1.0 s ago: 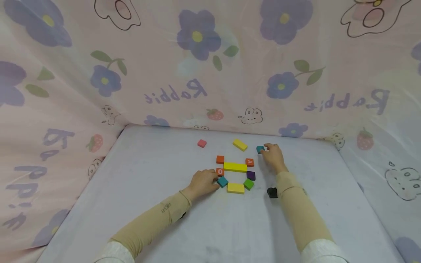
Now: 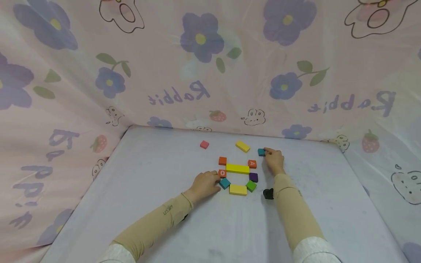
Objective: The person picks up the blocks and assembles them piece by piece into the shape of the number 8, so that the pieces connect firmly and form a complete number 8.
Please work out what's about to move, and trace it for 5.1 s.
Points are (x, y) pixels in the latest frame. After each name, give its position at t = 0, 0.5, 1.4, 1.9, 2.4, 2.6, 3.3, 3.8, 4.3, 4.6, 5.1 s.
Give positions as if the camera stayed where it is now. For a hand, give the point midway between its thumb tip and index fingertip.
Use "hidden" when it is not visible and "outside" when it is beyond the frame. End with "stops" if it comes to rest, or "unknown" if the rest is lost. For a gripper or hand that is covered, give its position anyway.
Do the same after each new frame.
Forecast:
teal square block: (262, 152) (255, 154) (249, 155) stops
pink square block: (205, 145) (205, 145) (205, 145) (205, 145) (205, 145) (205, 145) (205, 144) (206, 144) (216, 148) (221, 150) (226, 153)
left hand: (222, 186) (222, 187) (222, 187) (217, 187) (211, 170) (209, 158) (204, 143) (205, 144) (213, 148) (219, 150) (224, 152)
right hand: (269, 150) (262, 153) (256, 155) (256, 155) (256, 154) (258, 153) (259, 155) (260, 154) (259, 154) stops

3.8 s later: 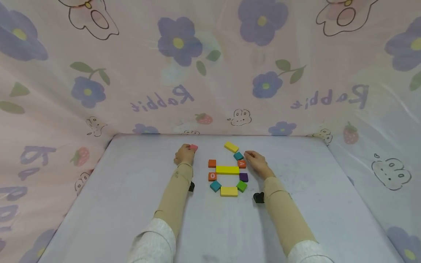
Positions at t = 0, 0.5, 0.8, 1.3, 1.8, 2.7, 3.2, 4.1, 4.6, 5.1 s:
pink square block: (194, 148) (204, 151) (210, 153) (215, 155) stops
left hand: (193, 148) (202, 151) (208, 152) (213, 155) stops
right hand: (248, 154) (247, 154) (246, 155) (245, 155) (245, 156) (244, 156) (247, 153) (234, 151) (231, 155) (232, 157)

